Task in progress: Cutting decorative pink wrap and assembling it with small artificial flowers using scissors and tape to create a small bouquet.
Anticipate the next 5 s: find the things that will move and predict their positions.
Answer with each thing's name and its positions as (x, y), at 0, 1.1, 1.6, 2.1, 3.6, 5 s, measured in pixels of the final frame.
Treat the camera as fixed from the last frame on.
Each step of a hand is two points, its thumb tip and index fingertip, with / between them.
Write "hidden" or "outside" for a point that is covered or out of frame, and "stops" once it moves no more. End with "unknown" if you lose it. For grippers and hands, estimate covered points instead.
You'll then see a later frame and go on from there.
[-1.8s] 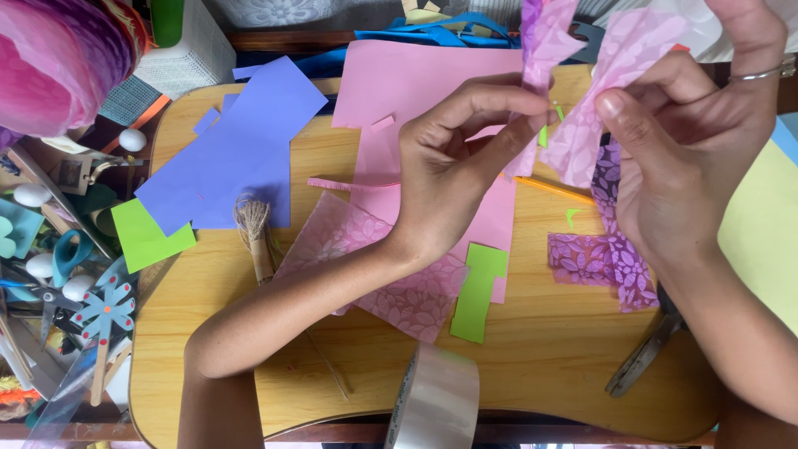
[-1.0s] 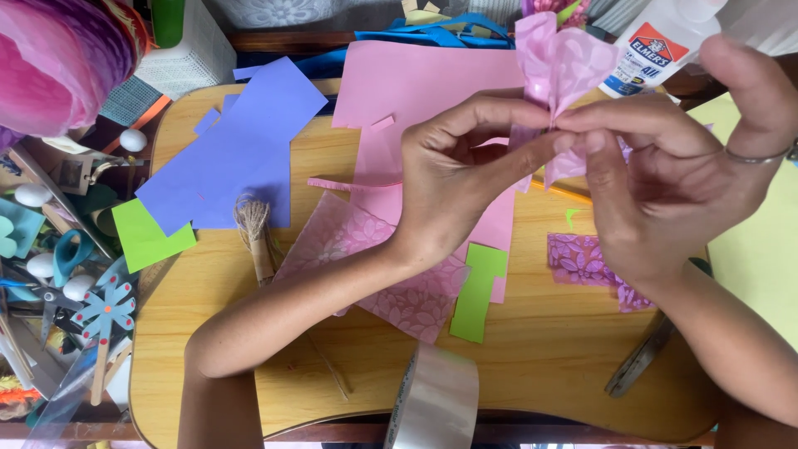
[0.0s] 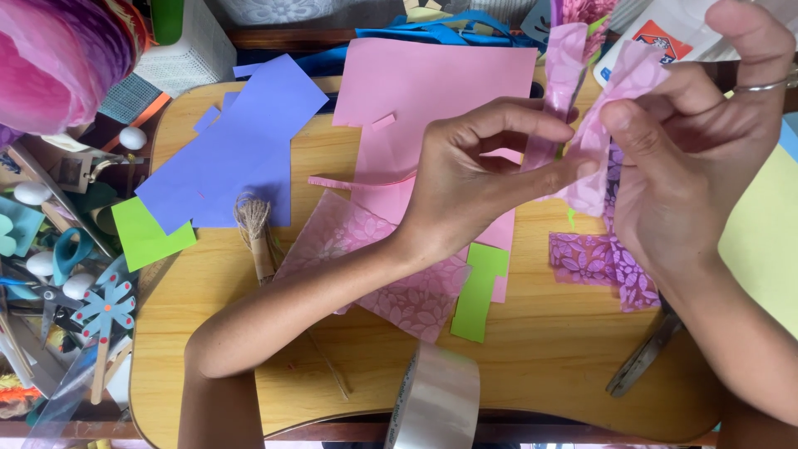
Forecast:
small pink flower bouquet: (564, 75) (534, 62) (572, 64) (564, 63) (596, 72) (606, 91)
small gathered piece of pink wrap: (606, 118) (631, 84) (605, 99) (624, 73) (614, 90) (619, 138)
left hand: (583, 168)/(574, 138) (543, 116)/(539, 98) (554, 138)/(526, 62) (558, 136)/(547, 69) (566, 159)/(565, 106) (557, 168)/(567, 172)
right hand: (607, 107)/(717, 26) (605, 101)/(704, 18) (578, 107)/(690, 26) (599, 75)/(725, 10) (602, 95)/(723, 30) (626, 126)/(601, 101)

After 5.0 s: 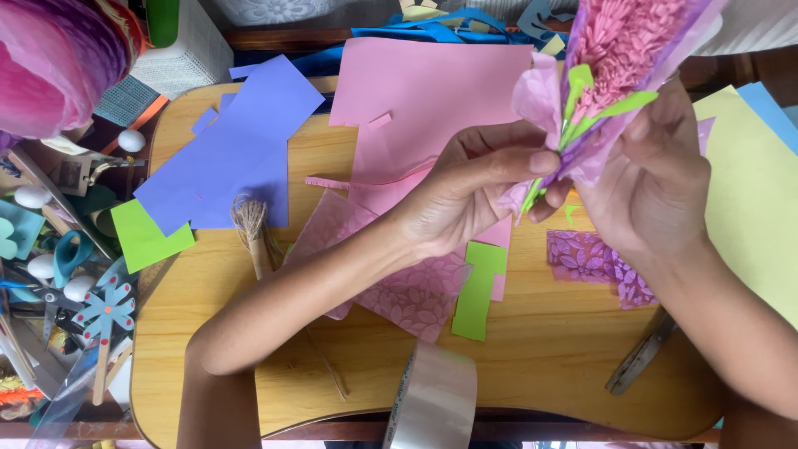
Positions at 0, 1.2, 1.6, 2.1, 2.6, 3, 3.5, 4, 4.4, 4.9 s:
small pink flower bouquet: (596, 87) (562, 65) (556, 72) (528, 63) (534, 64) (537, 70) (536, 66) (553, 69) (567, 65) (597, 65)
small gathered piece of pink wrap: (611, 135) (584, 90) (584, 91) (571, 67) (572, 76) (557, 112) (553, 101) (571, 108) (580, 95) (597, 99)
left hand: (548, 166)/(559, 170) (543, 142)/(536, 92) (545, 136)/(541, 91) (502, 99)/(528, 78) (525, 127)/(527, 71) (529, 135)/(530, 128) (526, 131)/(537, 114) (522, 122)/(529, 100) (526, 120)/(508, 67) (536, 128)/(546, 72)
right hand: (618, 123)/(592, 98) (563, 117)/(666, 7) (552, 131)/(617, 14) (547, 118)/(608, 32) (535, 125)/(596, 40) (520, 128)/(600, 68) (523, 137)/(599, 84) (522, 136)/(600, 77) (584, 94)/(691, 45) (593, 94)/(737, 32)

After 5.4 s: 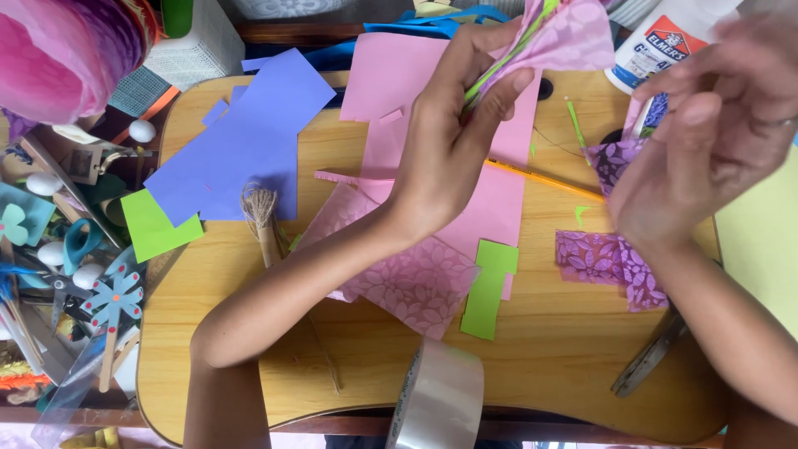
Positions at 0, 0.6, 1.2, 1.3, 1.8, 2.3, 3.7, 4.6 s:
small pink flower bouquet: (536, 37) (581, 45) (600, 51) (592, 51) (631, 66) (639, 73) (618, 61) (610, 67)
small gathered piece of pink wrap: (571, 44) (605, 73) (618, 88) (610, 88) (627, 106) (634, 109) (632, 90) (632, 97)
left hand: (523, 77)/(523, 41) (533, 106)/(542, 45) (536, 116)/(552, 48) (532, 112)/(545, 43) (531, 125)/(571, 87) (552, 139)/(565, 129) (540, 131)/(553, 73) (544, 133)/(545, 95)
right hand: (696, 96)/(712, 69) (573, 154)/(569, 140) (573, 132)/(579, 131) (566, 141)/(573, 131) (578, 133)/(579, 137) (586, 126)/(590, 144) (586, 131)/(577, 117) (584, 146)/(577, 124)

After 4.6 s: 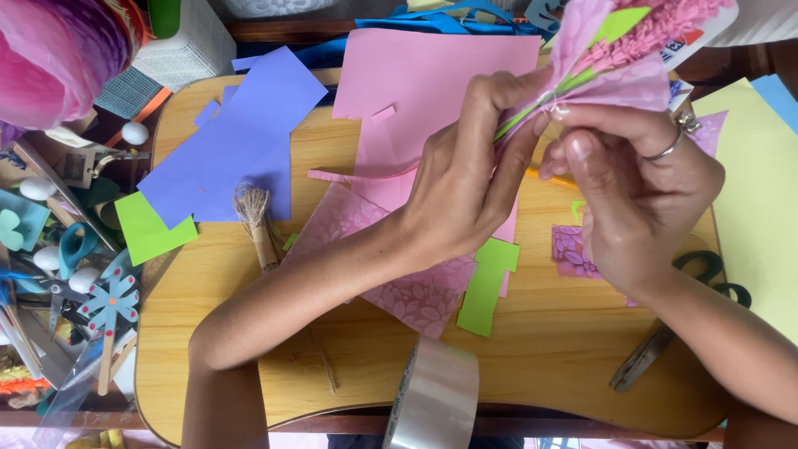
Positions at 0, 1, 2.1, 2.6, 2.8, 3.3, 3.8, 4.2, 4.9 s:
small pink flower bouquet: (598, 60) (606, 67) (646, 83) (595, 62) (580, 64) (609, 71) (526, 41) (565, 79) (565, 81)
small gathered piece of pink wrap: (621, 90) (617, 96) hidden (644, 75) (646, 75) (649, 74) (571, 34) (580, 56) (590, 81)
left hand: (533, 129)/(533, 90) (541, 125)/(551, 109) (543, 137)/(570, 152) (542, 135)/(581, 156) (533, 123)/(568, 105) (566, 130)/(568, 61) (531, 79)/(530, 81) (558, 126)/(565, 98) (538, 93)/(546, 80)
right hand: (574, 141)/(567, 118) (582, 129)/(645, 109) (579, 145)/(614, 115) (615, 129)/(600, 104) (562, 144)/(593, 98) (578, 129)/(566, 123) (567, 91)/(559, 76) (606, 82)/(618, 51) (571, 90)/(595, 66)

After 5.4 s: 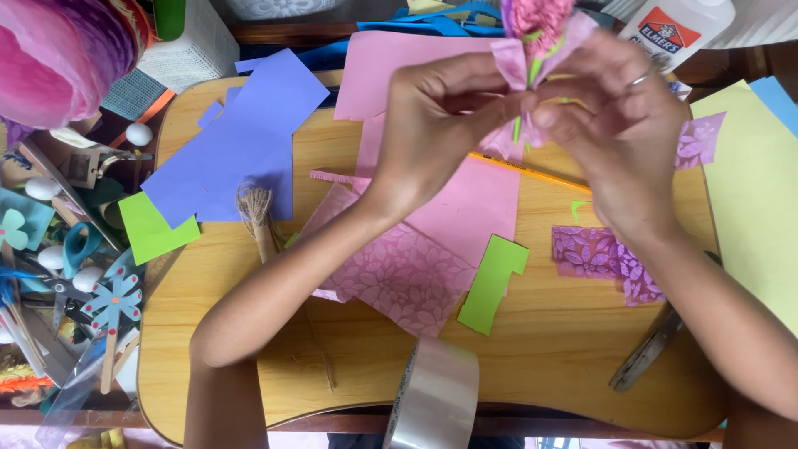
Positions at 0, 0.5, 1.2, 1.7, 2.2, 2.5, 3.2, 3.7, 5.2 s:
small pink flower bouquet: (534, 60) (521, 57) (491, 192) (457, 213) stops
pink floral wrap sheet: (384, 261) (384, 261) (384, 261) (293, 290) (289, 273) (483, 171) (620, 145) (613, 120) (618, 131)
black-handled scissors: (662, 328) (662, 328) (662, 328) (662, 328) (662, 328) (662, 328) (677, 318) (748, 363) (584, 299)
left hand: (537, 105)/(535, 79) (531, 90)/(524, 84) (438, 127)/(436, 139) unknown
right hand: (534, 113)/(563, 47) (509, 122)/(541, 69) (540, 215)/(531, 192) (342, 285)/(336, 227) (365, 233)/(350, 204) (550, 181)/(611, 155) (727, 311)/(687, 284) (743, 375)/(709, 345) (576, 369)/(544, 321)

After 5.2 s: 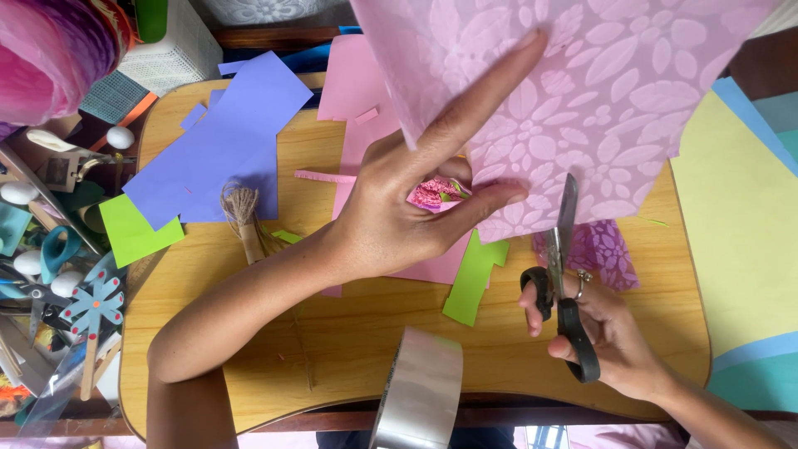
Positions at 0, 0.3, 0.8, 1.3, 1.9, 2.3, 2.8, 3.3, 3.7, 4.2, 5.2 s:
pink floral wrap sheet: (567, 94) (563, 94) (590, 102) (593, 102) (608, 118) (618, 130) (612, 114) (599, 119) (533, 114) (592, 171) (598, 208)
black-handled scissors: (561, 281) (556, 277) (570, 276) (567, 274) (579, 269) (586, 266) (582, 270) (569, 319) (574, 416) (605, 326) (592, 326)
left hand: (530, 186)/(521, 64) (530, 185)/(514, 57) (542, 210)/(538, 89) (544, 218)/(539, 95) (551, 240)/(554, 129) (560, 266)/(574, 151) (547, 224)/(551, 126) (489, 200)/(527, 78) (434, 162)/(501, 57) (475, 243)/(556, 157) (483, 265)/(576, 193)
right hand: (555, 347)/(525, 306) (536, 335)/(531, 314) (561, 343)/(529, 298) (550, 336)/(533, 304) (546, 328)/(538, 299) (543, 320)/(561, 308) (549, 327)/(553, 315) (588, 391)/(547, 354) (603, 434)/(604, 437) (616, 387)/(588, 359) (614, 374)/(586, 347)

